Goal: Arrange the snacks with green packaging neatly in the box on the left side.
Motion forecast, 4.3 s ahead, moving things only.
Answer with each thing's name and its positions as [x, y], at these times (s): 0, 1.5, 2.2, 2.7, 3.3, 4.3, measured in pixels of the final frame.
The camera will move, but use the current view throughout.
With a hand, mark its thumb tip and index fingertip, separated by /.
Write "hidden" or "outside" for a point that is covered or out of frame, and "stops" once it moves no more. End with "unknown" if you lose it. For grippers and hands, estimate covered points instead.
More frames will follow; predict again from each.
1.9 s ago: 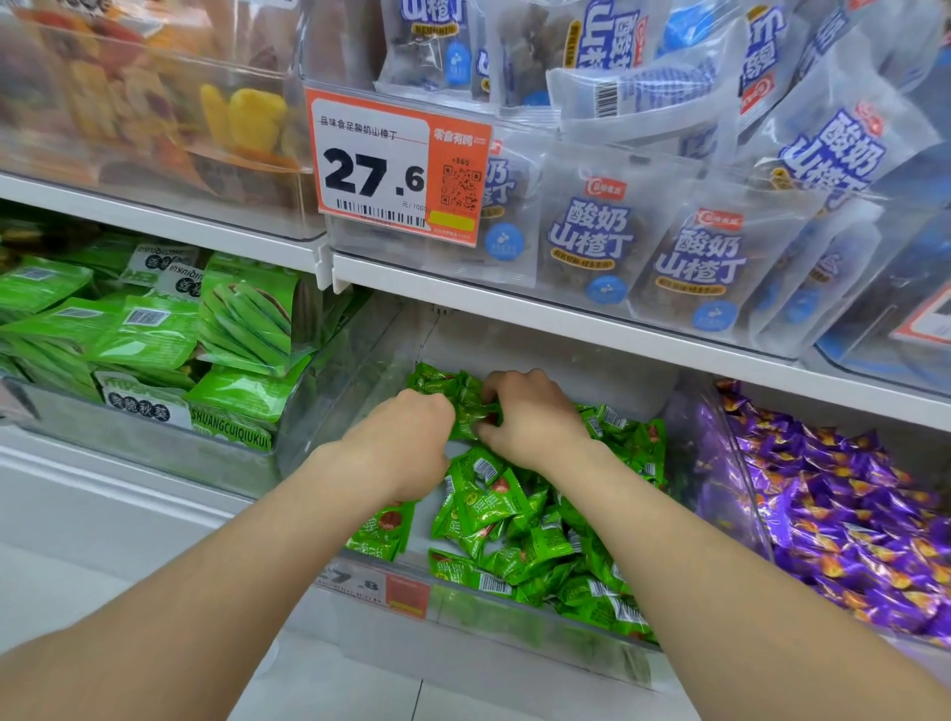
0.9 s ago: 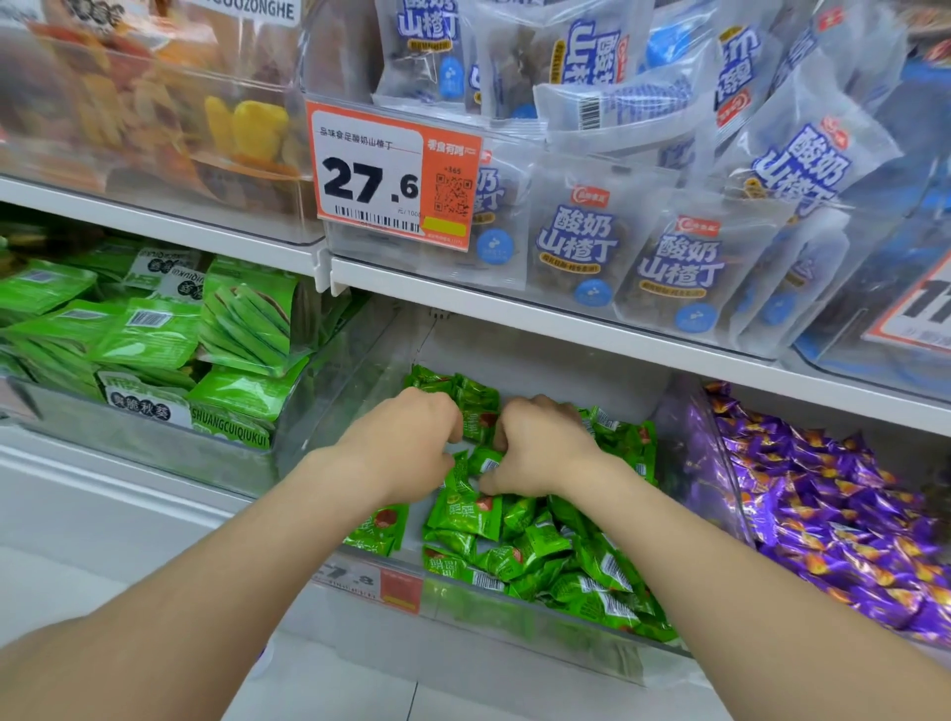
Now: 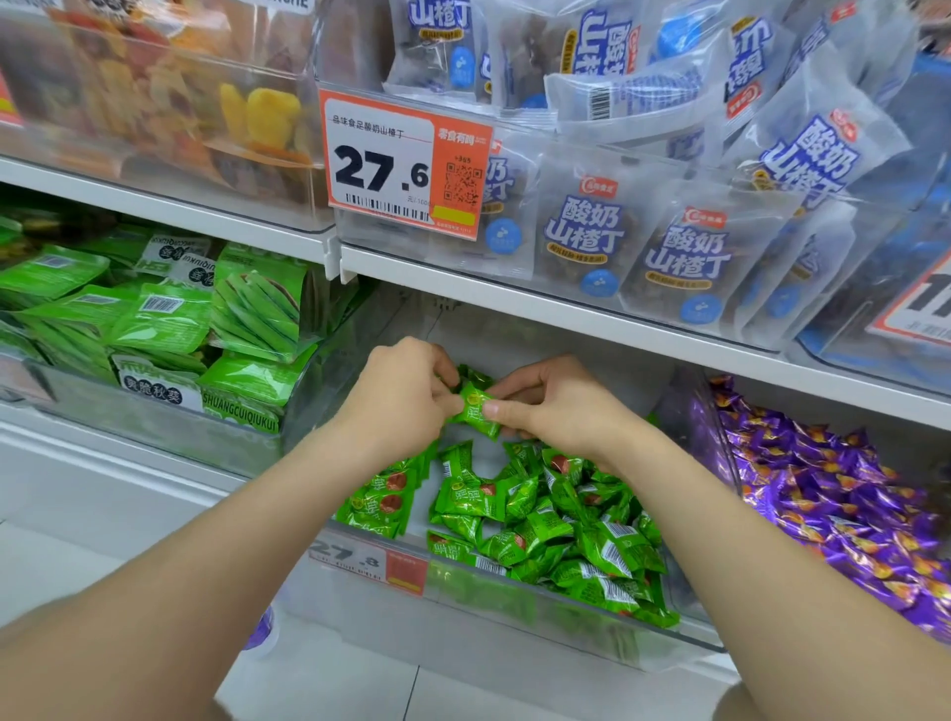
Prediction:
small green snack packet: [475, 404] [478, 415] [465, 432] [464, 436] [472, 429] hidden
small green snack packet: [470, 498] [470, 498] [470, 498] [470, 498] [464, 491] [475, 417]
left hand: [454, 402]/[449, 386] [472, 395]/[474, 391] [437, 469]/[427, 453] [440, 464]/[433, 445] [458, 516]/[468, 461] [478, 444]/[461, 424]
right hand: [485, 409]/[491, 401] [482, 382]/[485, 404] [470, 448]/[481, 433] [472, 436]/[482, 416] [488, 425]/[487, 414] [473, 443]/[480, 424]

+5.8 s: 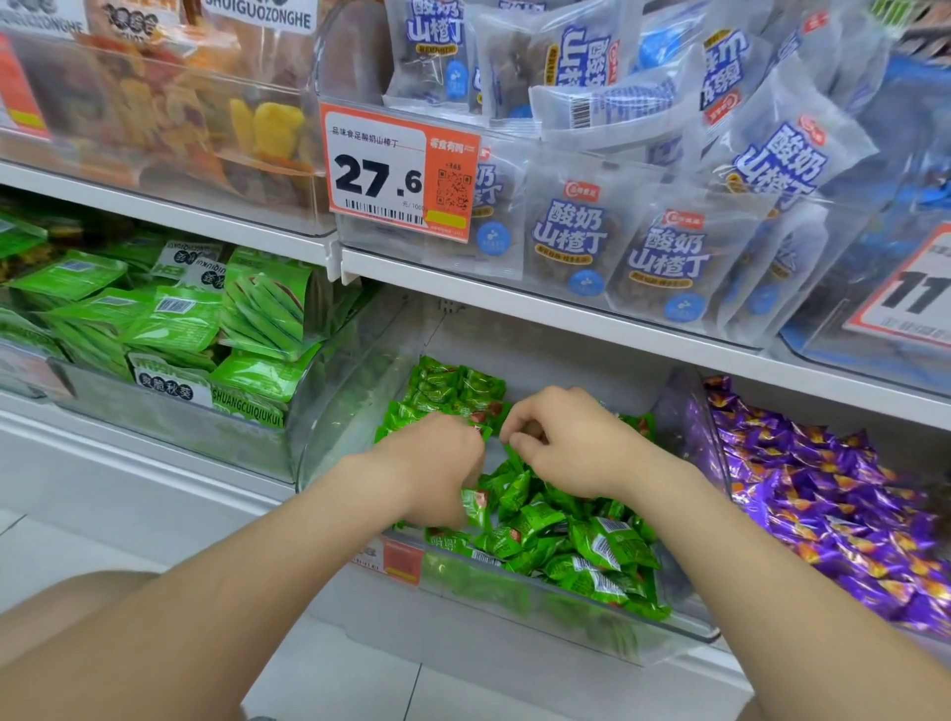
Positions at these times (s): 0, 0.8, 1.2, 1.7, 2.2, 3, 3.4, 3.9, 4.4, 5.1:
small green snack packet: [471, 510] [448, 431] [440, 437] [450, 452] [450, 452] [450, 452] hidden hidden hidden hidden
small green snack packet: hidden [486, 494] [486, 494] [489, 466] [502, 421] [467, 438] [448, 447] [446, 454] [448, 459] hidden
small green snack packet: [464, 547] [464, 547] [464, 547] [464, 547] [464, 547] [464, 547] [464, 547] [464, 547] [448, 535] [458, 438]
left hand: [466, 517]/[457, 487] [442, 438]/[452, 395] [424, 476]/[433, 447] [443, 472]/[445, 464] [452, 465]/[465, 430] [446, 409]/[471, 400] [421, 471]/[423, 439] [424, 485]/[445, 450] [421, 472]/[436, 458] [457, 438]/[460, 431]
right hand: [513, 433]/[504, 443] [467, 442]/[477, 429] [448, 463]/[462, 448] [483, 502]/[494, 470] [500, 436]/[515, 423] [466, 425]/[470, 432] [459, 458]/[463, 442] [451, 476]/[465, 460] [447, 555]/[438, 511] [469, 459]/[469, 431]

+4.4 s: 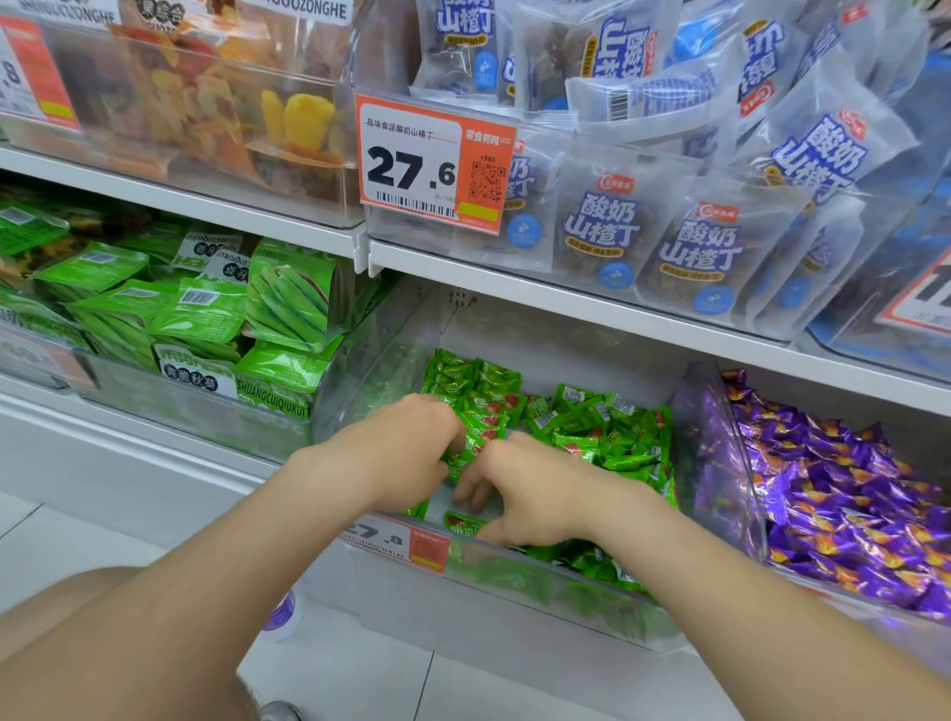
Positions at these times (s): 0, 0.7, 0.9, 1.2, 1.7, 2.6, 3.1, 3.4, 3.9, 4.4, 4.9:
small green snack packet: [470, 525] [483, 429] [475, 453] [462, 468] [456, 461] hidden hidden hidden hidden hidden hidden
small green snack packet: hidden hidden hidden hidden hidden [526, 492] [538, 465] [498, 483] [457, 478] [461, 502] hidden
small green snack packet: hidden hidden hidden hidden hidden hidden hidden hidden hidden [515, 495] [547, 463]
left hand: [442, 463]/[456, 449] [481, 430]/[484, 422] [453, 442]/[461, 431] [435, 477]/[418, 466] [440, 481]/[441, 453] [487, 462]/[502, 458] [512, 427]/[521, 428] [485, 440]/[491, 456] [397, 464]/[439, 455] [441, 475]/[444, 488] [482, 503]/[480, 486]
right hand: [470, 544]/[459, 502] [493, 450]/[493, 423] [485, 470]/[494, 453] [474, 478]/[476, 462] [462, 474]/[468, 451] [529, 466]/[546, 488] [573, 411]/[548, 445] [512, 461]/[509, 458] [477, 478]/[469, 467] [509, 478]/[497, 467] [548, 460]/[538, 443]

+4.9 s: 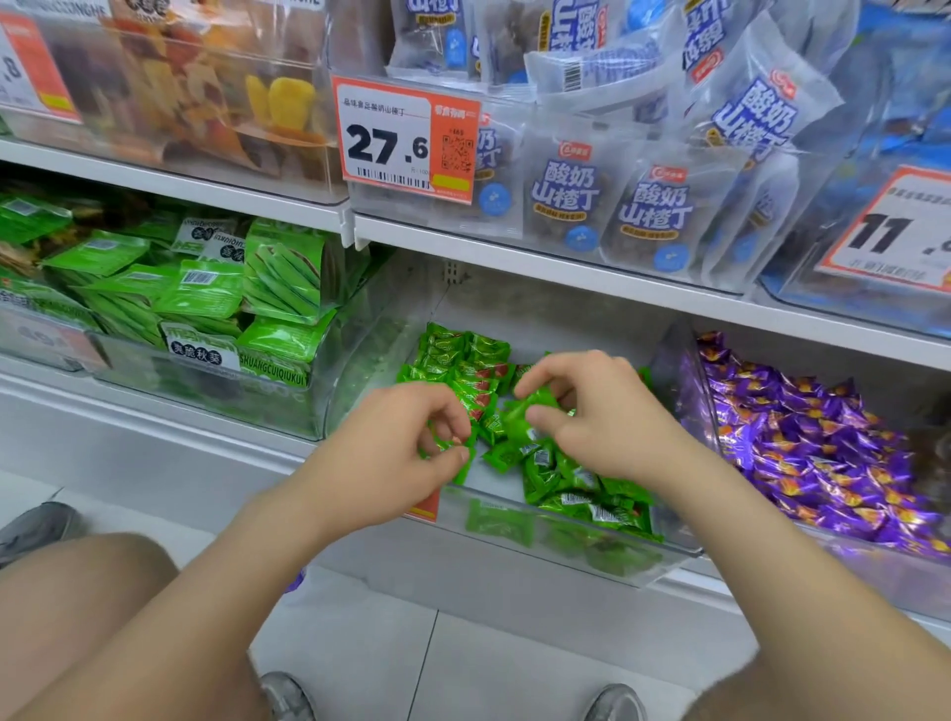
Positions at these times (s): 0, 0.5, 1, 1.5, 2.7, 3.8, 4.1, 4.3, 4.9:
small green snack packet: [528, 418] [488, 423] [453, 455] [445, 461] hidden hidden hidden hidden hidden
small green snack packet: hidden hidden hidden [531, 487] [482, 442] [434, 457] [448, 472] stops
left hand: [468, 454]/[465, 439] [478, 399]/[481, 399] [406, 418]/[440, 414] [411, 419]/[435, 425] [439, 406]/[453, 401] [413, 420]/[430, 425] [469, 416]/[479, 405] [475, 427]/[474, 407] [488, 406]/[507, 362]
right hand: [530, 416]/[520, 401] [505, 402]/[499, 415] [466, 463]/[467, 456] [485, 478]/[500, 462] [489, 448]/[494, 428] [436, 450]/[454, 443] [539, 392]/[571, 370] [493, 407]/[536, 362] [501, 443]/[532, 369]

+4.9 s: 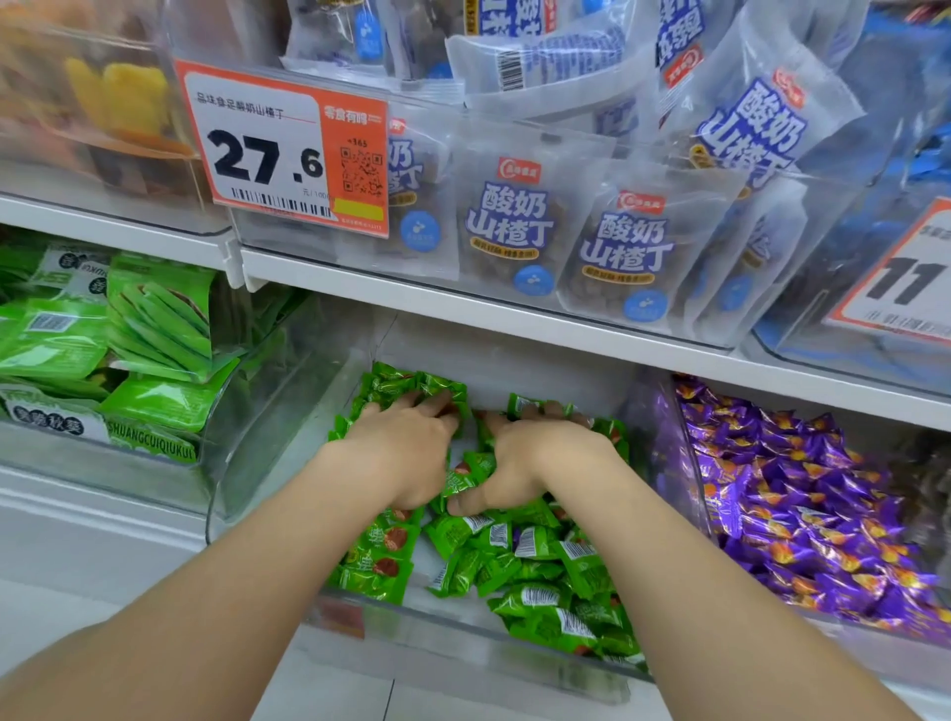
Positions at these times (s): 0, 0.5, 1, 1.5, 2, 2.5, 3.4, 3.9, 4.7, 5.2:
small green snack packet: hidden hidden [511, 502] [543, 462] [511, 436] [514, 394] [493, 411] [493, 411] [493, 411] hidden
small green snack packet: hidden hidden hidden hidden [501, 479] [501, 479] [501, 479] [495, 455] [522, 380] [487, 414]
left hand: [437, 460]/[460, 405] [411, 474]/[457, 410] [397, 470]/[461, 415] [505, 478]/[524, 432] [487, 424]/[490, 414] [445, 438]/[444, 416] [461, 468]/[452, 435] [475, 439]/[485, 421] [427, 419]/[436, 402] [437, 446]/[438, 426]
right hand: [451, 510]/[489, 412] [446, 487]/[475, 433] [493, 535]/[480, 497] [516, 477]/[517, 457] [502, 454]/[510, 424] [537, 420]/[528, 378] [535, 405]/[523, 377] [487, 463]/[505, 452] [530, 391]/[528, 369] [501, 424]/[499, 395]

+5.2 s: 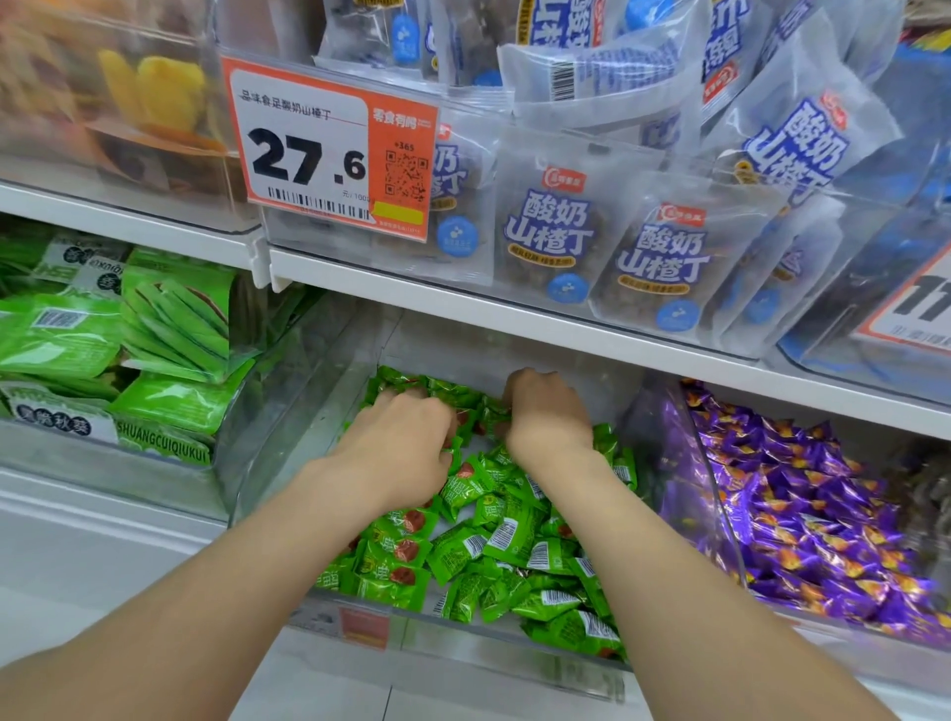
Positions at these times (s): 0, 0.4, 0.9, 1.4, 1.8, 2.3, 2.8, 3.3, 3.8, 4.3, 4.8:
small green snack packet: [470, 480] [470, 480] [470, 480] [470, 480] [470, 480] [470, 480] [470, 480] [477, 488] [485, 454] [502, 441] [475, 457]
left hand: [450, 450]/[450, 431] [447, 450]/[452, 428] [474, 472]/[476, 447] [457, 444]/[465, 419] [452, 447]/[454, 417] [448, 449]/[446, 425] [452, 452]/[460, 423] [475, 510]/[475, 464] [473, 443]/[480, 418] [469, 422]/[471, 419] [424, 445]/[448, 441]
right hand: [510, 429]/[508, 400] [506, 439]/[516, 413] [500, 455]/[520, 433] [497, 452]/[496, 426] [480, 456]/[498, 414] [488, 443]/[493, 398] [479, 447]/[486, 410] [493, 448]/[500, 437] [488, 465]/[499, 443] [503, 439]/[506, 417] [498, 455]/[489, 436]

